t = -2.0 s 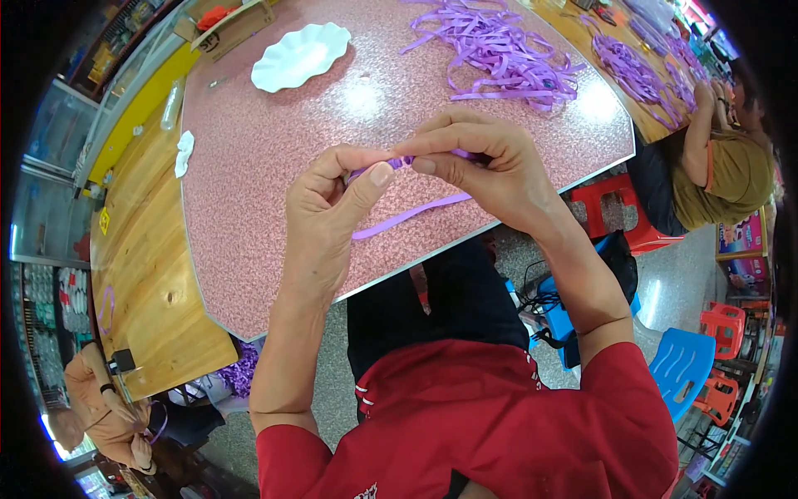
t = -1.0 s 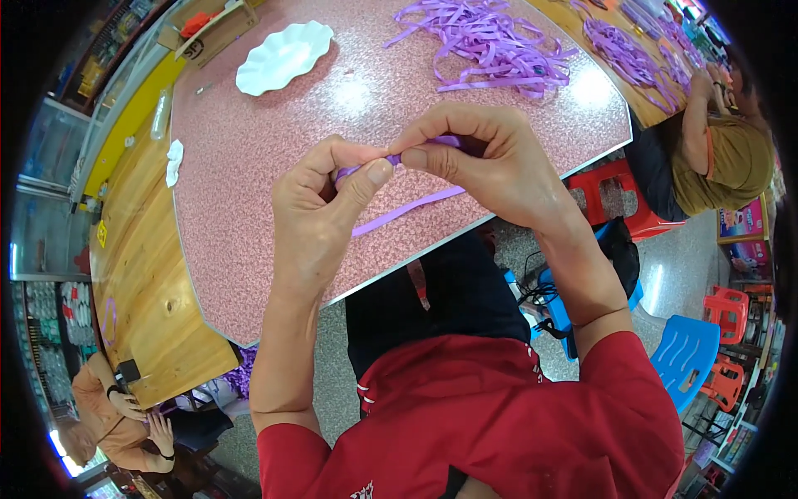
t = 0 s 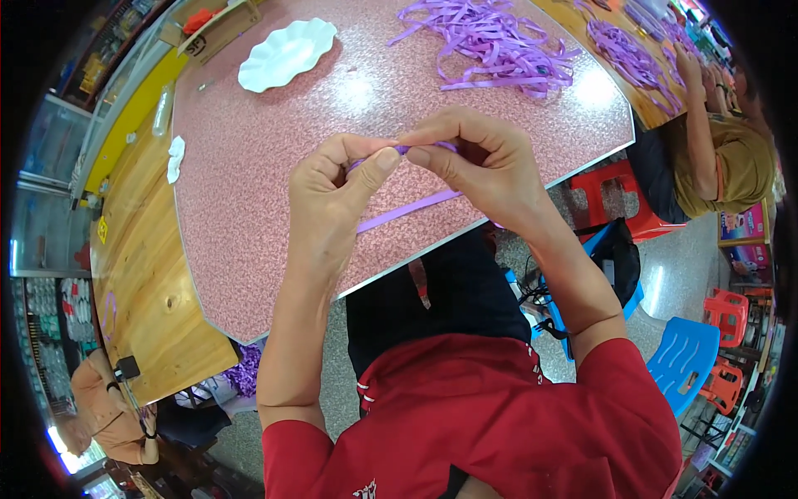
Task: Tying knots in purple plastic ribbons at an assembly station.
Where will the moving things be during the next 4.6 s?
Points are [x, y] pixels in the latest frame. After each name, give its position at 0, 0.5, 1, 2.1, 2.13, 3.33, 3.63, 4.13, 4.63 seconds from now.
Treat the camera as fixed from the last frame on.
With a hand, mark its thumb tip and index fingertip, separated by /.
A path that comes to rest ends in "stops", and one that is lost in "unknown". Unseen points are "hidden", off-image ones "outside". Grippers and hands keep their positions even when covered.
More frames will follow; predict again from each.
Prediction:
purple ribbon loop: [407, 208] [424, 197] [407, 202] [404, 224] [406, 226] [418, 229] [420, 227] [424, 238] [408, 239]
left hand: [390, 154]/[390, 151] [396, 142]/[393, 137] [366, 135]/[384, 132] [370, 146]/[372, 147] [385, 155]/[383, 158] [409, 170]/[405, 166] [410, 169]/[404, 166] [398, 155]/[400, 149] [402, 158]/[403, 167]
right hand: [416, 159]/[406, 142] [417, 138]/[406, 130] [411, 139]/[400, 129] [409, 178]/[406, 160] [412, 177]/[409, 157] [427, 175]/[417, 158] [432, 171]/[422, 153] [420, 158]/[413, 139] [420, 164]/[407, 150]

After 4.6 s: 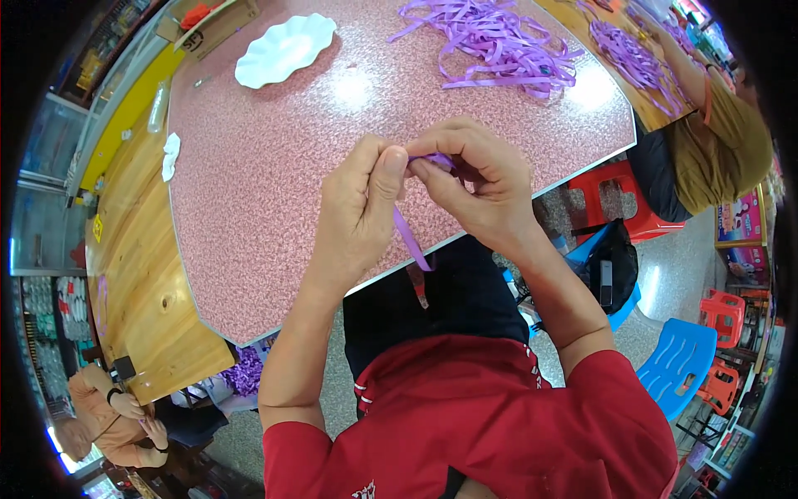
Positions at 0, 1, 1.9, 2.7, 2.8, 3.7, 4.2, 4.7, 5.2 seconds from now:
purple ribbon loop: [411, 241] [435, 235] [466, 240] [333, 174] [319, 174] [245, 151] stops
purple ribbon strand: hidden hidden hidden [463, 82] [462, 81] [431, 127] [448, 136] [419, 92] [426, 91]
left hand: [406, 156]/[406, 166] [402, 146]/[414, 163] [424, 183]/[432, 188] [256, 167]/[258, 178] [248, 170]/[247, 177] [421, 138]/[415, 119] [401, 139]/[410, 151] [323, 75]/[304, 59] [324, 68]/[324, 51]
right hand: [424, 164]/[411, 149] [426, 171]/[421, 154] [453, 194]/[450, 181] [483, 92]/[481, 82] [484, 86]/[485, 77] [450, 124]/[453, 116] [427, 148]/[416, 132] [404, 97]/[408, 92] [409, 96]/[411, 93]

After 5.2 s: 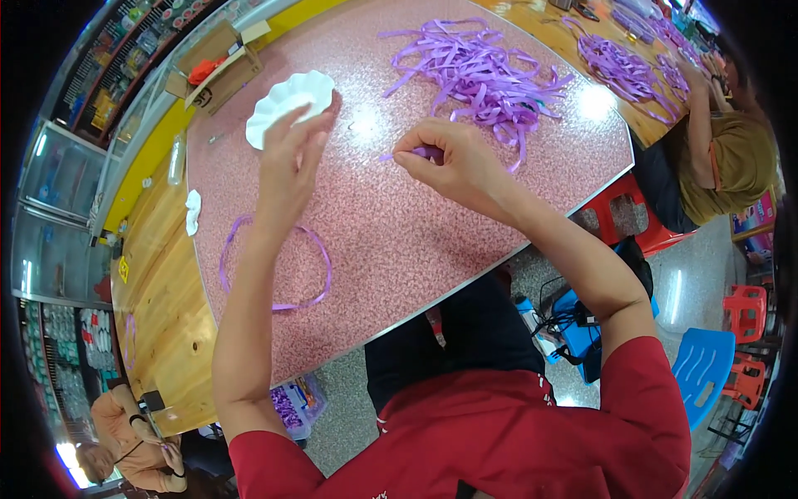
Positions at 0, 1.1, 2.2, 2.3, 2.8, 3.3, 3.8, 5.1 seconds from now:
purple ribbon strand: [420, 152] [412, 209] [378, 229] [404, 225] [409, 246] [438, 230] [424, 255] [518, 204]
left hand: [327, 136]/[324, 117] [361, 223]/[359, 219] [371, 235]/[366, 236] [364, 241]/[359, 242] [369, 252]/[370, 252] [381, 261]/[387, 258] [387, 262]/[383, 254] [355, 240]/[354, 230]
right hand: [405, 160]/[408, 155] [431, 214]/[434, 195] [390, 227]/[368, 199] [391, 244]/[369, 213] [405, 255]/[392, 243] [421, 247]/[419, 238] [407, 226]/[406, 248] [391, 242]/[394, 236]

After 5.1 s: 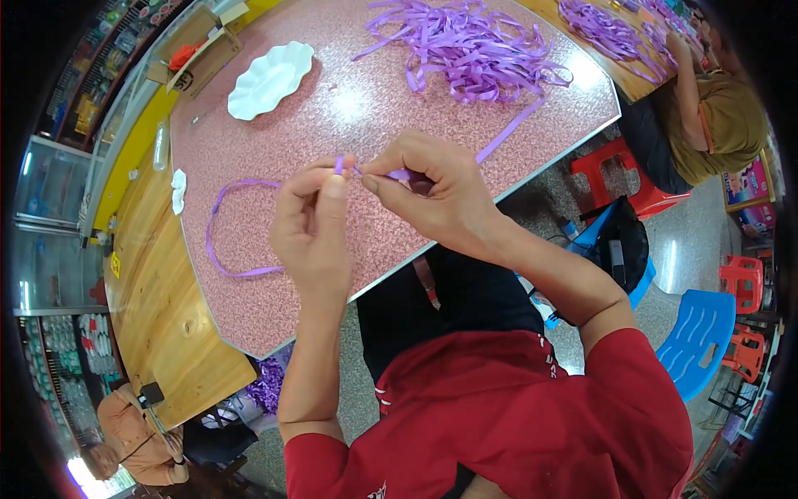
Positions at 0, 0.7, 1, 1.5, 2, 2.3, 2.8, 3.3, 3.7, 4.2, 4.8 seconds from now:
purple ribbon strand: [501, 137] [493, 141] [491, 138] [492, 135] [496, 140] [506, 145] [512, 143] [515, 147] [516, 142] [519, 146] [526, 143]
left hand: [334, 183]/[333, 173] [357, 190]/[351, 183] [344, 183]/[353, 178] [351, 183]/[353, 173] [354, 175]/[357, 172] [360, 180]/[360, 179] [368, 181]/[368, 165] [369, 184]/[362, 176] [374, 186]/[365, 183] [382, 188]/[374, 184] [394, 192]/[380, 171]
right hand: [372, 184]/[375, 178] [365, 167]/[361, 175] [371, 195]/[366, 179] [377, 190]/[373, 178] [375, 175]/[373, 165] [374, 177]/[369, 172] [384, 163]/[378, 165] [387, 176]/[382, 174] [397, 180]/[392, 172] [402, 179]/[402, 175] [414, 179]/[414, 173]

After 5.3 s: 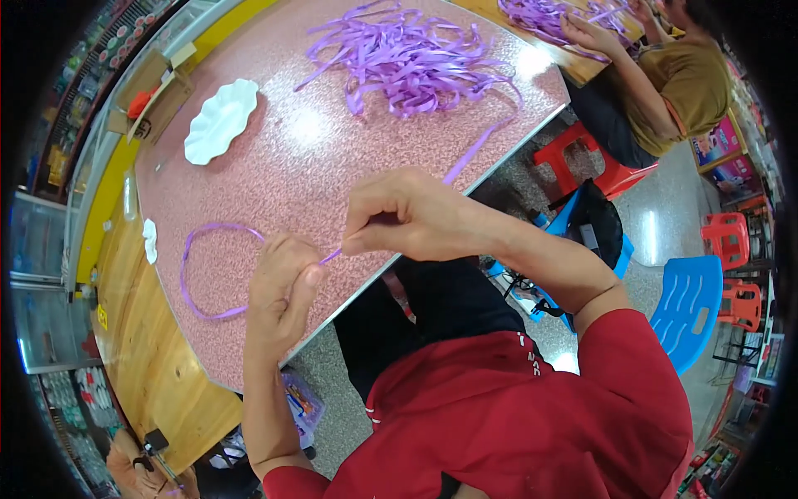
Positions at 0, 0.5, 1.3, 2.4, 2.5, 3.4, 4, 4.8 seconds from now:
purple ribbon strand: [466, 157] [405, 129] [363, 183] [329, 232] [328, 231] [349, 214] [409, 162] [419, 175]
left hand: [320, 274]/[320, 269] [347, 142]/[347, 114] [303, 228]/[307, 223] [280, 256]/[291, 259] [279, 255]/[291, 259] [296, 259]/[292, 255] [252, 262]/[248, 252] [298, 256]/[295, 250]
right hand: [352, 244]/[360, 235] outside [348, 140]/[327, 123] [309, 255]/[297, 245] [310, 255]/[299, 246] [323, 240]/[316, 230] [307, 232]/[304, 226] [302, 228]/[311, 237]

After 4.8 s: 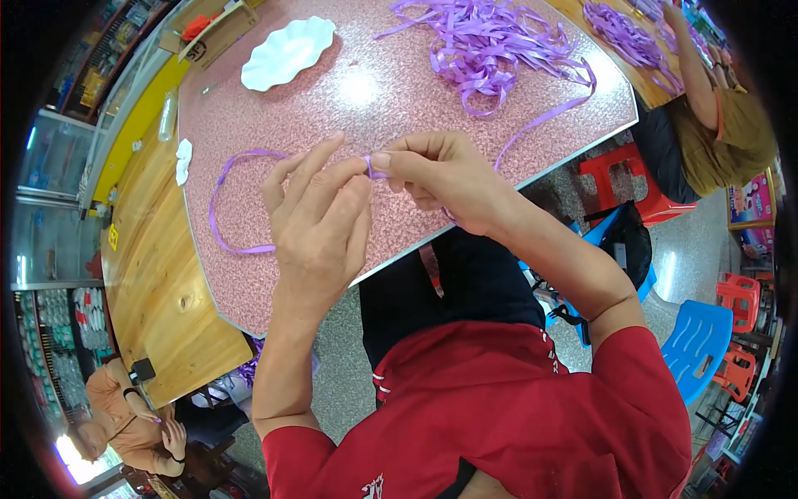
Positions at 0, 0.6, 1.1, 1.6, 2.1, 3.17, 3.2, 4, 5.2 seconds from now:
purple ribbon strand: [509, 145] [502, 151] [512, 154] [511, 148] [496, 129] [523, 150] [523, 151] [517, 129] [513, 126]
left hand: [363, 195]/[364, 187] [362, 193]/[367, 190] [378, 191]/[386, 177] [359, 171]/[363, 167] [379, 182]/[379, 165] [374, 174]/[383, 163] [373, 174]/[381, 163] [385, 180]/[381, 169] [395, 178]/[388, 171]
right hand: [375, 167]/[379, 179] [399, 172]/[383, 151] [386, 157]/[384, 172] [392, 169]/[383, 161] [402, 180]/[391, 165] [403, 156]/[391, 165] [401, 158]/[390, 165] [410, 178]/[405, 172] [412, 174]/[407, 167]

